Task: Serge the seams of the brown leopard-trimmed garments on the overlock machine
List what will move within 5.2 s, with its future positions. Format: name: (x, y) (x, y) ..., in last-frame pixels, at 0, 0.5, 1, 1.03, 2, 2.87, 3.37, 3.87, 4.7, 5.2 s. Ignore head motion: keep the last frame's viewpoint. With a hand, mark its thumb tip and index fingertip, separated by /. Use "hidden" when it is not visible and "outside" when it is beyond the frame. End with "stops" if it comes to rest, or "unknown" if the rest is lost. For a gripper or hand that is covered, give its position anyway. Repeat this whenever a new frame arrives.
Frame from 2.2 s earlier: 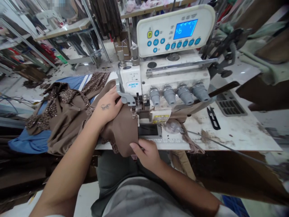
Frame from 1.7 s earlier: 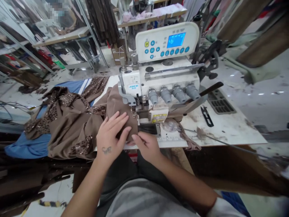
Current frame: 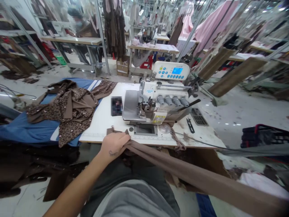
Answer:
brown leopard-trimmed garment: (151, 156) (142, 150) (131, 135) (131, 133) (132, 134) (129, 129) (126, 133) (121, 140) (118, 139) (114, 135)
left hand: (125, 142)/(127, 142) (128, 153)/(126, 129) (130, 123)/(135, 113) (130, 122)/(134, 112) (137, 113)/(138, 114) (118, 129)/(113, 121) (111, 152)/(109, 146) (100, 156)/(97, 157) (86, 178)/(82, 171) unknown

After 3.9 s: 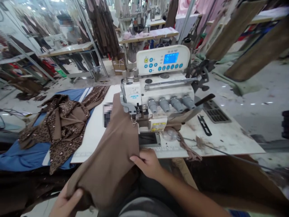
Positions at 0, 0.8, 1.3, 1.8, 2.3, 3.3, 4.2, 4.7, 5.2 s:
brown leopard-trimmed garment: (113, 160) (111, 158) (104, 156) (111, 139) (95, 131) (111, 136) (104, 134) (102, 134) (113, 127)
left hand: (88, 185)/(90, 182) outside/(71, 205) unknown
right hand: (131, 156)/(143, 165) (132, 176)/(142, 185) (136, 169)/(141, 179) (137, 133)/(140, 144) (135, 158)/(139, 170) (132, 160)/(143, 171) (129, 158)/(139, 169) (130, 160)/(139, 171) (134, 158)/(140, 170)

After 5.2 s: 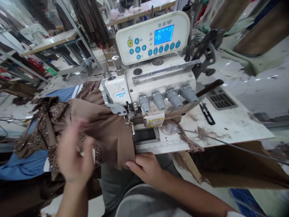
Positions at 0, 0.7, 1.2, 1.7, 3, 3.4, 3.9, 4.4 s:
brown leopard-trimmed garment: (103, 130) (99, 127) (91, 120) (80, 124) (67, 194) (90, 163) (87, 178) (105, 163)
left hand: (93, 135)/(88, 118) (106, 98)/(110, 94) (121, 130)/(120, 118) (106, 106)/(106, 98) (107, 208)/(111, 173) (75, 145)/(78, 130) (97, 140)/(104, 138) (111, 134)/(110, 138)
right hand: (128, 162)/(138, 171) (127, 144)/(139, 155) (129, 142)/(125, 147) (128, 143)/(127, 149) unknown

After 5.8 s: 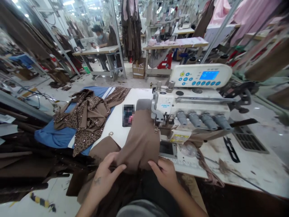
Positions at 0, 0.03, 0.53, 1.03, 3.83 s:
brown leopard-trimmed garment: (135, 151) (134, 151) (131, 149) (130, 155) (110, 129)
left hand: (125, 163)/(124, 159) (123, 165)/(122, 163) (116, 160)/(119, 150) (114, 178)/(112, 171) (133, 130)/(130, 124)
right hand: (151, 160)/(156, 173) (151, 161)/(157, 173) (152, 159)/(153, 167) (150, 157)/(159, 169) (151, 148)/(149, 157)

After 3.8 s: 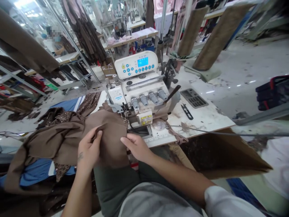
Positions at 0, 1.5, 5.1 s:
brown leopard-trimmed garment: (77, 139) (84, 137) outside
left hand: (103, 130)/(101, 126) (119, 121)/(119, 114) (27, 191)/(11, 202)
right hand: (122, 139)/(125, 147) (129, 141)/(132, 148) (131, 139)/(141, 145)

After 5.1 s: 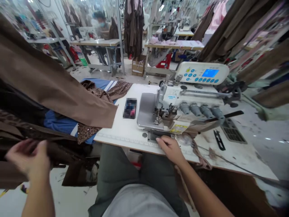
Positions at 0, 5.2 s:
left hand: (58, 139)/(45, 141) (96, 145)/(95, 143)
right hand: (157, 138)/(164, 148) (116, 150)/(115, 141)

